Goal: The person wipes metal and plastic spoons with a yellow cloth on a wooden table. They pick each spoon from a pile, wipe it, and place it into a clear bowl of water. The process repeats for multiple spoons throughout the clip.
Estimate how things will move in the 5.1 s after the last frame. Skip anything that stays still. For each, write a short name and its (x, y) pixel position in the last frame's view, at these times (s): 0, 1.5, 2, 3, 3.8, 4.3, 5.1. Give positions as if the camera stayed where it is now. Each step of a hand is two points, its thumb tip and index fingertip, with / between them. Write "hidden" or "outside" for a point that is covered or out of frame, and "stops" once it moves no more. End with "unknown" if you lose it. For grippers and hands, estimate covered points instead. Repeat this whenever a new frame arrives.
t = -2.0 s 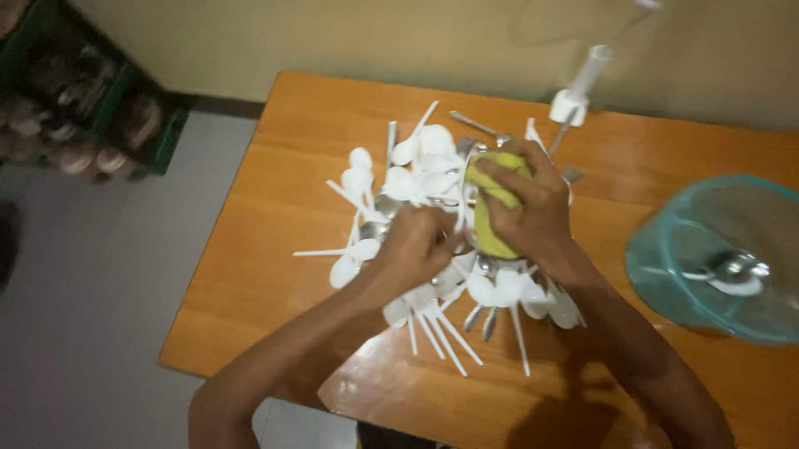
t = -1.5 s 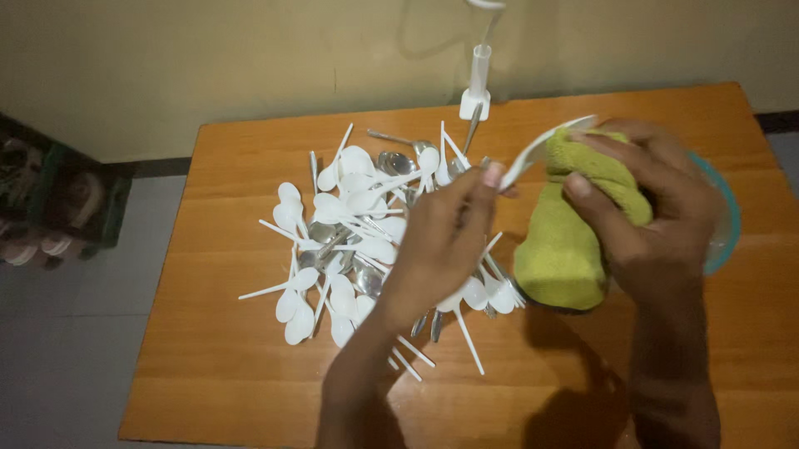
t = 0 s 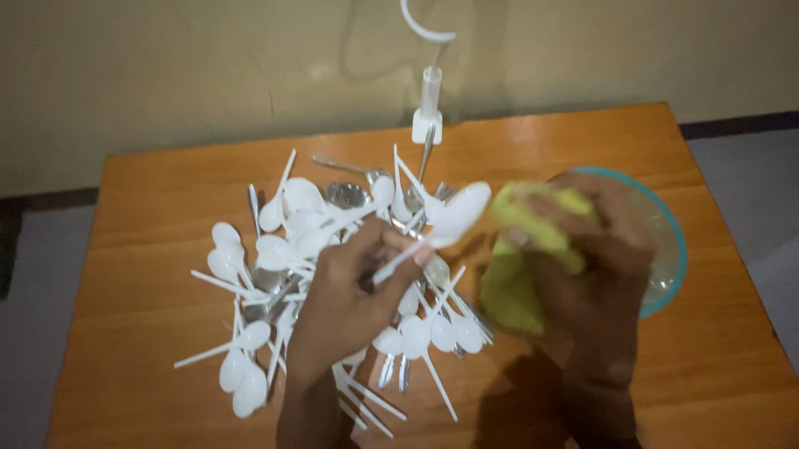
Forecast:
yellow cloth: (527, 256) (512, 305) (485, 289) (487, 298) (746, 271) (789, 286) (712, 284)
white plastic spoon: (434, 234) (426, 237) (444, 246) (439, 232) (497, 242) (591, 241) (579, 260)
left hand: (424, 256)/(410, 258) (426, 257)/(426, 237) (447, 273)/(433, 265) (440, 250)/(433, 240) (501, 248)/(489, 248) (600, 236)/(596, 225) (517, 182)/(517, 167)
right hand: (504, 246)/(514, 208) (487, 290)/(533, 187) (463, 259)/(474, 198) (461, 265)/(493, 178) (733, 216)/(754, 185) (768, 234)/(794, 197) (696, 253)/(703, 214)

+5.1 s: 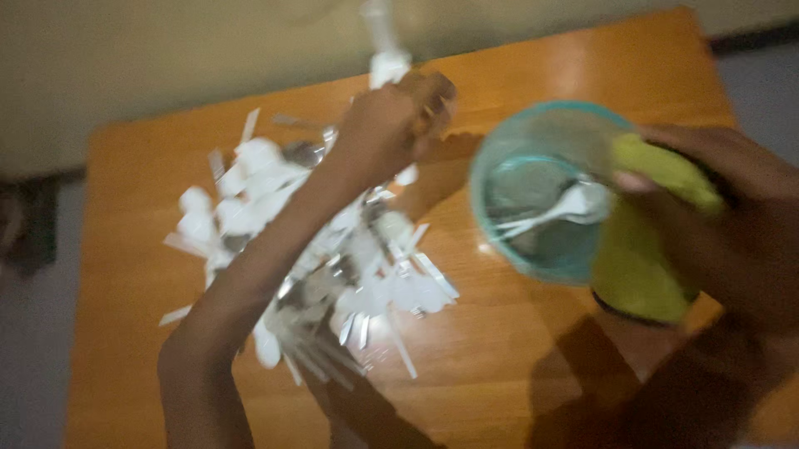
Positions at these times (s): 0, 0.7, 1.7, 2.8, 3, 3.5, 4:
yellow cloth: (649, 231) (266, 166) (273, 155) (257, 205) (324, 201) (432, 224) (372, 220)
metal spoon: (220, 175) (220, 175) (203, 166) (143, 146) (219, 177) (331, 199) (343, 226)
left hand: (447, 117)/(447, 98) (166, 184)/(154, 181) (171, 146)/(161, 134) (70, 152)/(68, 142) (166, 209)/(146, 173) (328, 180)/(334, 189) (343, 217)/(365, 216)
right hand: (632, 194)/(651, 144) (244, 160)/(245, 117) (251, 159)/(259, 118) (229, 211)/(225, 156) (293, 205)/(284, 148) (396, 227)/(369, 162) (357, 221)/(339, 171)

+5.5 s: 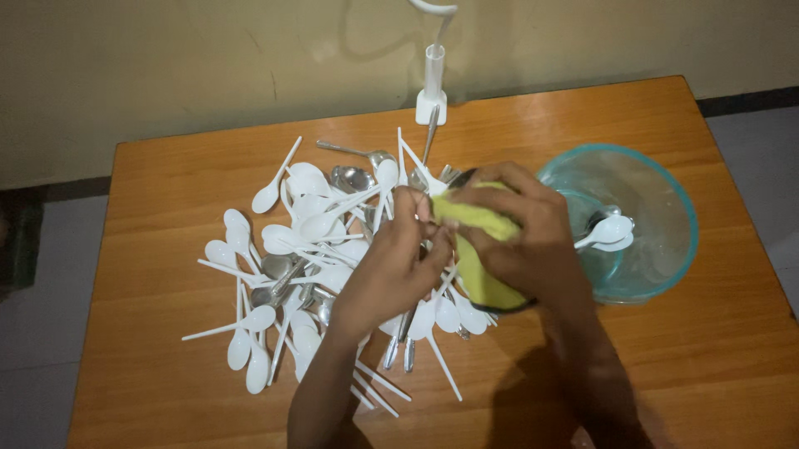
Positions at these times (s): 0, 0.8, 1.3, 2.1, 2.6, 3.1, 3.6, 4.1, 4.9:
yellow cloth: (487, 243) (555, 222) (549, 190) (530, 220) (504, 228) (496, 229) (494, 216) (525, 202) (487, 230)
metal spoon: (418, 268) (413, 216) (441, 226) (435, 222) (434, 235) (438, 230) (439, 223) (463, 231) (440, 216)
left hand: (448, 231)/(427, 215) (434, 206)/(427, 200) (454, 227)/(445, 228) (448, 215)/(443, 216) (445, 231)/(441, 230) (445, 238)/(440, 235) (446, 232)/(438, 229) (467, 237)/(462, 236) (443, 221)/(434, 216)
right hand: (466, 216)/(462, 184) (544, 182)/(534, 142) (529, 166)/(547, 136) (504, 202)/(517, 167) (478, 219)/(478, 182) (468, 223)/(466, 180) (465, 219)/(466, 153) (505, 204)/(499, 150) (474, 233)/(462, 178)

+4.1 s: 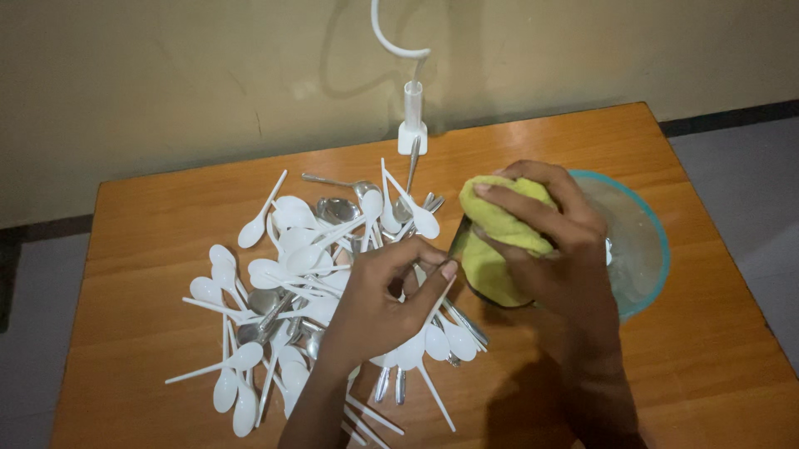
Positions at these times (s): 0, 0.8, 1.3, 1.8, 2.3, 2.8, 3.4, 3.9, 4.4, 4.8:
yellow cloth: (503, 237) (469, 264) (488, 242) (490, 230) (491, 237) (494, 241) (501, 224) (509, 253) (513, 247) (515, 227)
metal spoon: (447, 264) (425, 250) (424, 253) (445, 226) (414, 221) (419, 214) (406, 236) (420, 247) (419, 250) (442, 274)
left hand: (452, 270)/(447, 269) (427, 255)/(419, 251) (432, 256)/(423, 255) (442, 217)/(456, 246) (424, 226)/(420, 214) (424, 231)/(423, 213) (399, 245)/(404, 241) (414, 261)/(421, 249) (413, 267)/(426, 251) (437, 287)/(450, 282)
right hand: (485, 239)/(476, 190) (458, 266)/(444, 215) (487, 227)/(503, 177) (481, 219)/(483, 176) (473, 235)/(475, 185) (480, 228)/(480, 185) (481, 215)/(484, 170) (497, 210)/(471, 189) (505, 197)/(479, 182) (512, 190)/(494, 164)

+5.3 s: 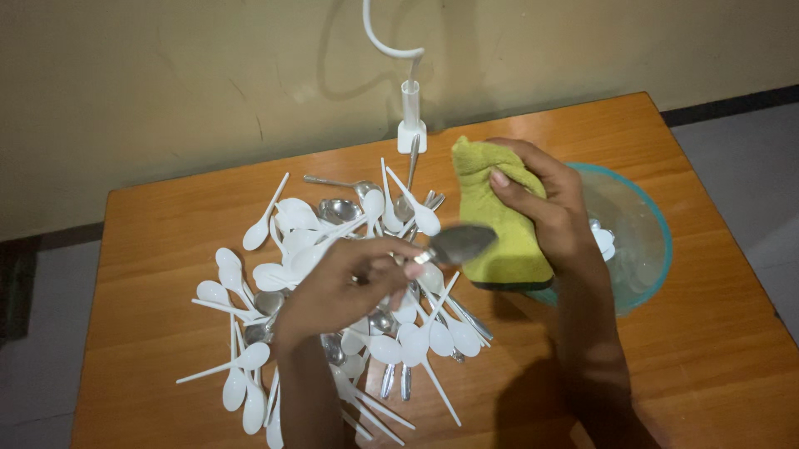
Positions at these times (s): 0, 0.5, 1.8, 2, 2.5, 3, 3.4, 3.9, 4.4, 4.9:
yellow cloth: (499, 215) (491, 228) (466, 245) (450, 250) (453, 266) (463, 267) (500, 232) (479, 229) (494, 204) (481, 209)
metal spoon: (419, 258) (421, 256) (410, 237) (399, 246) (389, 270) (409, 256) (412, 266) (411, 258) (414, 249) (397, 238)
left hand: (417, 275)/(428, 257) (413, 268)/(425, 255) (414, 249)/(406, 240) (402, 259)/(401, 247) (399, 274)/(395, 270) (406, 270)/(405, 259) (408, 274)/(402, 272) (407, 272)/(401, 265) (407, 263)/(403, 253) (394, 249)/(381, 244)
right hand: (497, 179)/(481, 157) (485, 190)/(467, 167) (445, 236)/(434, 193) (434, 252)/(423, 211) (436, 277)/(410, 244) (468, 292)/(427, 260) (481, 252)/(459, 218) (466, 242)/(445, 207) (484, 208)/(465, 173) (480, 224)/(450, 193)

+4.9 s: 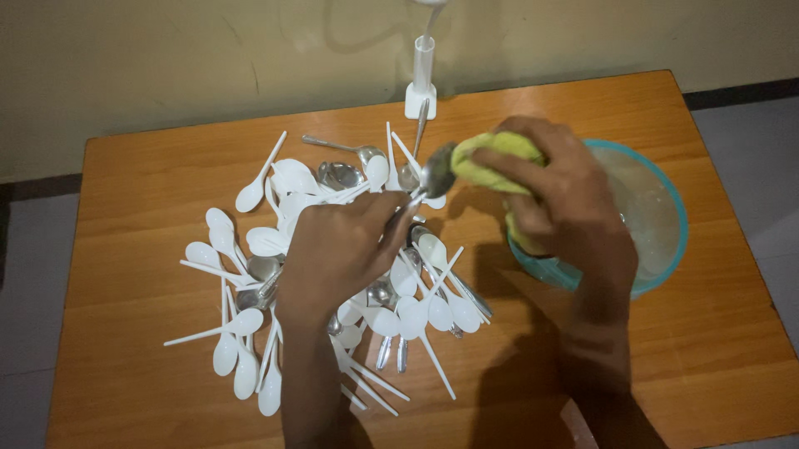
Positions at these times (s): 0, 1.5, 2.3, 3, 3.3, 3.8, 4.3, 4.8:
yellow cloth: (506, 177) (522, 204) (535, 206) (592, 200) outside outside outside (613, 227)
metal spoon: (413, 203) (405, 215) (454, 203) (422, 179) (576, 206) (613, 229) (625, 235) (558, 248)
left hand: (409, 215)/(395, 209) (404, 233)/(401, 226) (446, 215)/(442, 213) (407, 190)/(395, 187) (525, 223)/(522, 223) (580, 229)/(567, 221) (604, 255)/(610, 219) (355, 186)/(338, 151)
right hand: (502, 193)/(475, 157) (507, 214)/(486, 172) (537, 151)/(511, 123) (608, 140)/(570, 127) outside outside outside (632, 176)/(629, 149)

